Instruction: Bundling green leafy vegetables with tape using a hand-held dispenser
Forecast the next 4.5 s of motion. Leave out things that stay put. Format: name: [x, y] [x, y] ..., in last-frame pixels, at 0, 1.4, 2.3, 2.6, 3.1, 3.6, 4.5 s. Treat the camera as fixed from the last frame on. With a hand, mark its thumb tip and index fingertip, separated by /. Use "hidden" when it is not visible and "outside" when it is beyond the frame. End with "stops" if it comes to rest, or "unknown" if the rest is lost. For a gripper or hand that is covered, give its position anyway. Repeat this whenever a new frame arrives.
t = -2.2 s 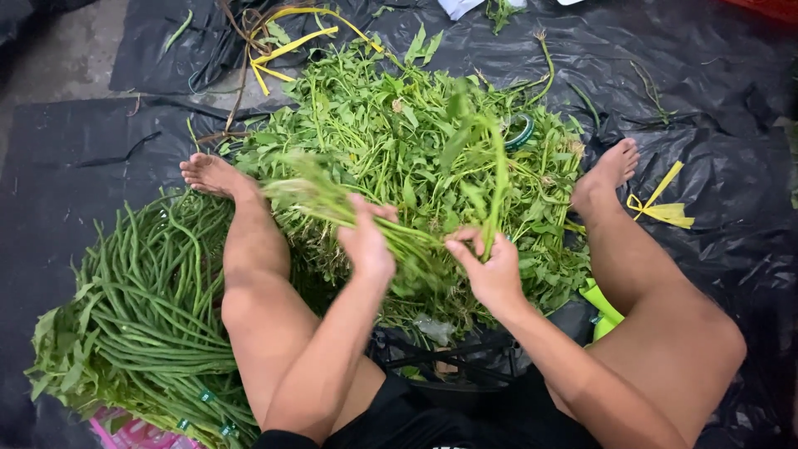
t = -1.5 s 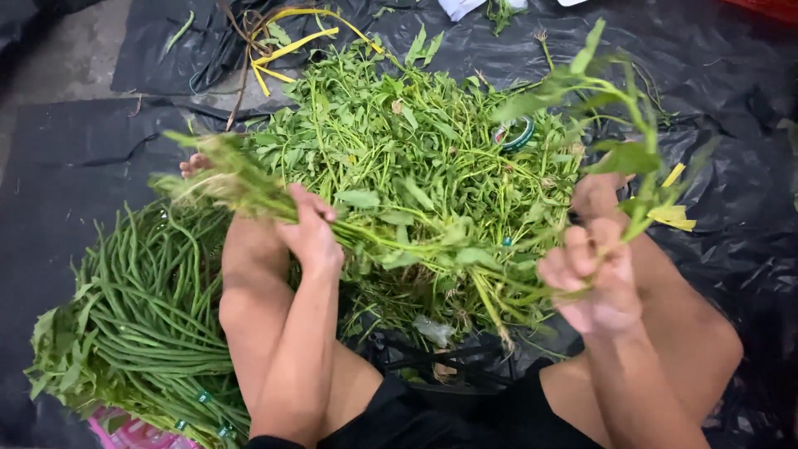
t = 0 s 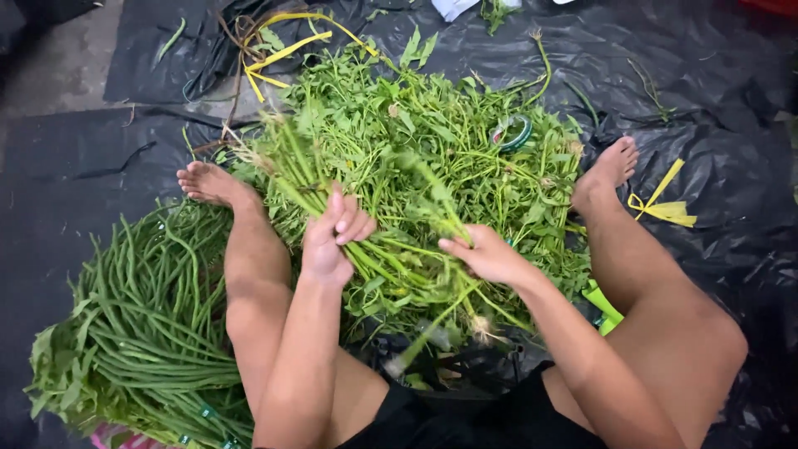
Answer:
bunch of leafy green stems: [347, 237] [334, 237] [410, 225] [420, 230] [391, 230] [394, 214] [433, 245]
left hand: [328, 190]/[333, 202] [303, 200]/[317, 193] [428, 198]/[414, 209] [449, 208]/[425, 218] [397, 188]/[385, 214] [426, 207]/[408, 214] [460, 254]/[454, 239]
right hand: [445, 239]/[462, 255] [442, 239]/[438, 234] [433, 249]/[433, 247] [445, 237]/[443, 246] [469, 231]/[468, 219] [491, 226]/[487, 202] [487, 211]/[477, 203]

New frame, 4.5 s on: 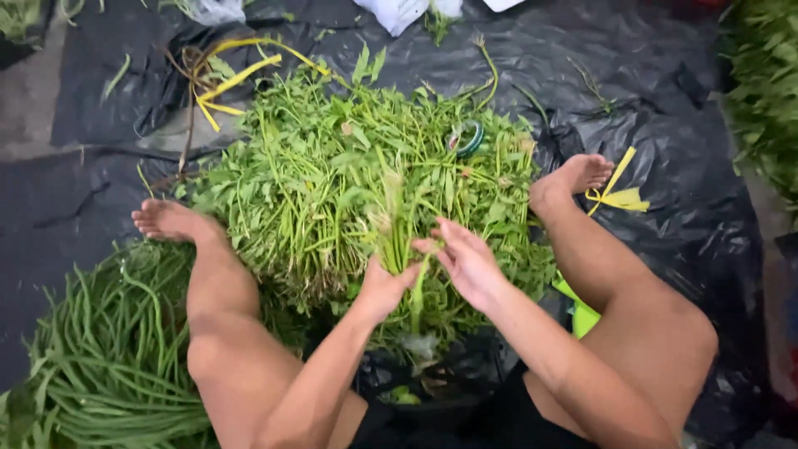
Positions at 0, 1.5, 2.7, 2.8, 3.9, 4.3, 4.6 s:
bunch of leafy green stems: [397, 256] [371, 254] [374, 247] [373, 247] [399, 248] [378, 246] [399, 250]
left hand: [424, 262]/[417, 248] [409, 262]/[391, 251] [404, 237]/[394, 233] [405, 238]/[395, 236] [426, 251]/[421, 246] [416, 238]/[408, 232] [436, 242]/[422, 241]
right hand: [445, 217]/[436, 210] [398, 265]/[402, 258] [418, 283]/[420, 284] [425, 270]/[421, 269] [435, 244]/[434, 237] [442, 244]/[444, 224] [432, 258]/[435, 243]

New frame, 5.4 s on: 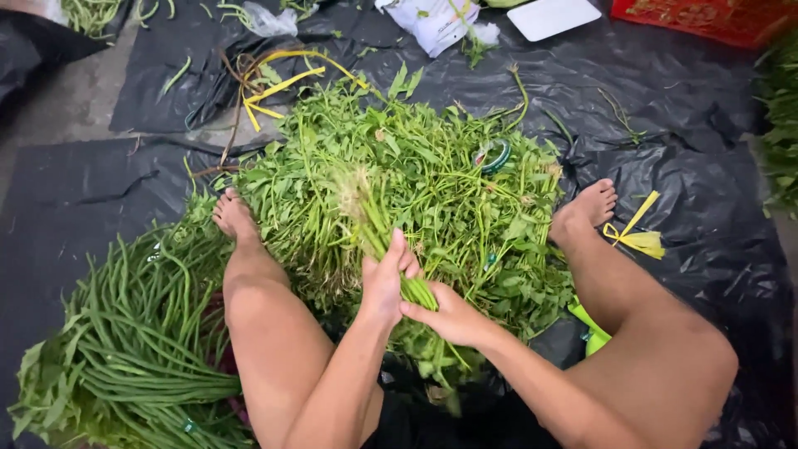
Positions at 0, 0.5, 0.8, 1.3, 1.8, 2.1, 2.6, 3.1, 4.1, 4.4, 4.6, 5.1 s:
bunch of leafy green stems: [389, 256] [383, 256] [408, 234] [416, 252] [385, 248] [358, 252] [381, 248] [415, 263] [411, 286] [409, 281] [403, 279] [425, 245]
green tape roll: [494, 156] [494, 156] [494, 156] [494, 162] [490, 195] [438, 237] [434, 256] [462, 294] [466, 319] [458, 290] [430, 281] [456, 248]
left hand: [393, 228]/[405, 255] [403, 236]/[400, 245] [439, 228]/[417, 242] [441, 255]/[436, 266] [415, 240]/[405, 246] [391, 228]/[372, 245] [414, 245]/[401, 238] [462, 265]/[416, 251] [436, 307]/[435, 285] [434, 304]/[435, 282] [433, 300]/[423, 290] [450, 266]/[439, 258]
right hand: [406, 303]/[401, 301] [460, 239]/[445, 250] [491, 182]/[495, 181] [500, 183]/[498, 172] [486, 205]/[504, 188] [448, 278]/[453, 260] [442, 273]/[454, 238] [464, 272]/[448, 254] [457, 300]/[446, 284] [457, 274]/[448, 256] [447, 272]/[444, 260] [447, 243]/[447, 241]

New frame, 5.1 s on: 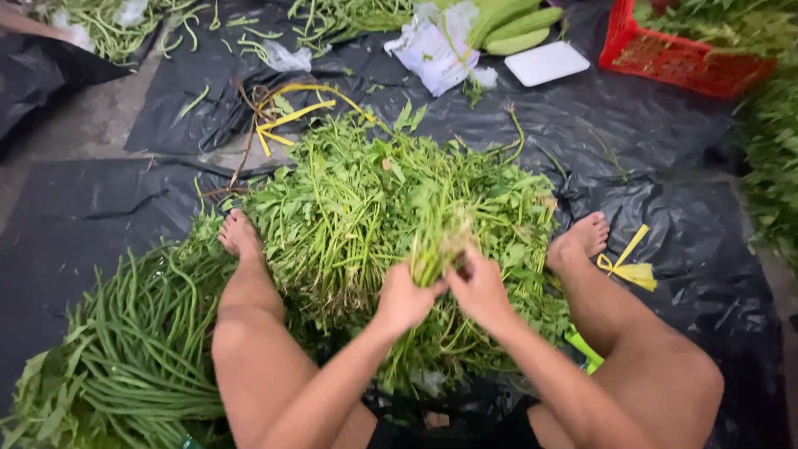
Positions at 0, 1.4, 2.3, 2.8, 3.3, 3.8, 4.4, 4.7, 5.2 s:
left hand: [450, 286]/[439, 278] [436, 273]/[436, 269] [441, 275]/[434, 271] [442, 270]/[435, 268] [445, 272]/[433, 273] [445, 279]/[433, 274] [443, 276]/[433, 283] [446, 273]/[436, 277] [444, 280]/[439, 276]

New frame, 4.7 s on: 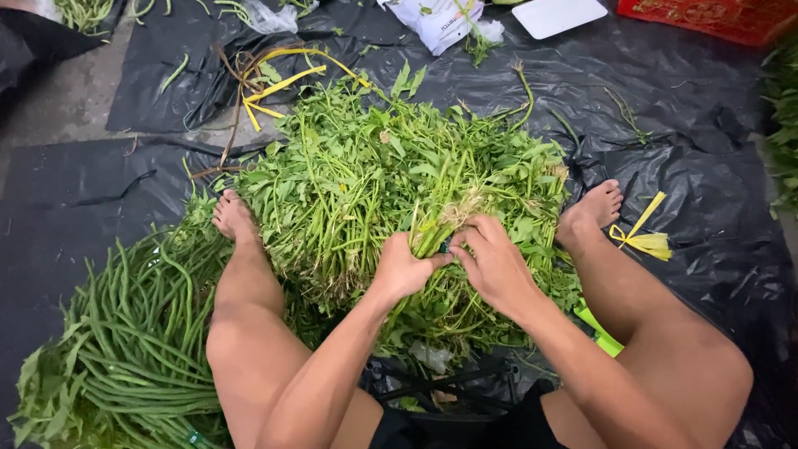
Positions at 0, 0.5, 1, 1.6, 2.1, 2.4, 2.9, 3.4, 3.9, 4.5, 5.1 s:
green tape roll: [446, 251] [446, 253] [442, 245] [461, 250] [453, 251] [455, 250] [454, 253] [446, 256] [455, 242] [458, 235] [464, 236]
left hand: [449, 259]/[439, 263] [447, 266]/[442, 260] [439, 256]/[435, 254] [459, 261]/[447, 262] [450, 261]/[441, 265] [452, 261]/[440, 265] [451, 262]/[439, 268] [446, 258]/[436, 268] [456, 249]/[446, 261] [457, 246]/[444, 257] [460, 243]/[447, 251]
right hand: [452, 246]/[455, 245] [455, 247]/[456, 247] [451, 252]/[446, 246] [476, 231]/[476, 219] [472, 239]/[473, 233] [473, 238]/[475, 241] [470, 247]/[472, 250] [462, 248]/[466, 255] [475, 237]/[485, 242] [474, 237]/[486, 246] [492, 215]/[503, 224]

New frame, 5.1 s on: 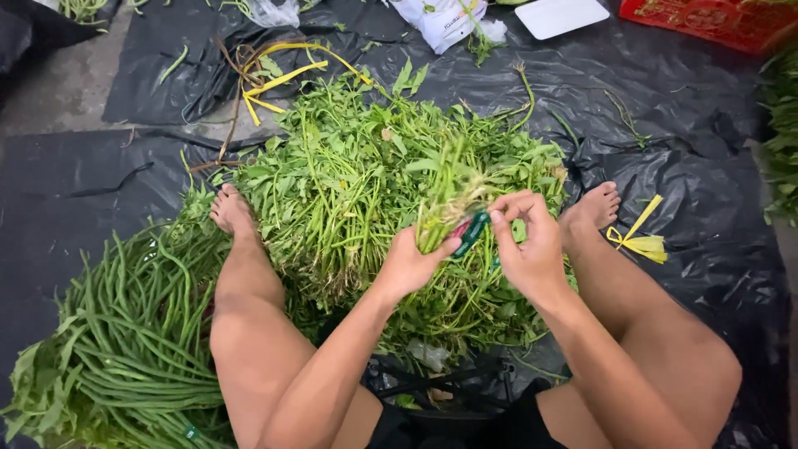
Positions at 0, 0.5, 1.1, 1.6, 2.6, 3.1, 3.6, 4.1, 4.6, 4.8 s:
bunch of leafy green stems: [433, 232] [434, 241] [441, 256] [442, 247] [434, 245] [435, 252] [434, 257] [443, 258] [447, 261] [449, 259]
green tape roll: [469, 233] [464, 283] hidden hidden [458, 264] [455, 269] [457, 269] [464, 272] [462, 275] [466, 279]
left hand: [464, 240]/[451, 248] [447, 256]/[432, 250] [438, 275]/[435, 242] [448, 266]/[441, 258] [437, 257]/[426, 249] [429, 265]/[433, 241] [429, 269]/[440, 239] [441, 271]/[446, 240] [459, 269]/[465, 239] [459, 268]/[464, 244]
right hand: [497, 212]/[508, 221] [457, 258]/[442, 228] [465, 259]/[451, 240] [484, 245]/[472, 220] [462, 258]/[443, 222] [457, 259]/[439, 229] [459, 249]/[455, 219] [466, 250]/[473, 215] [465, 243]/[479, 211] [464, 240]/[475, 216]

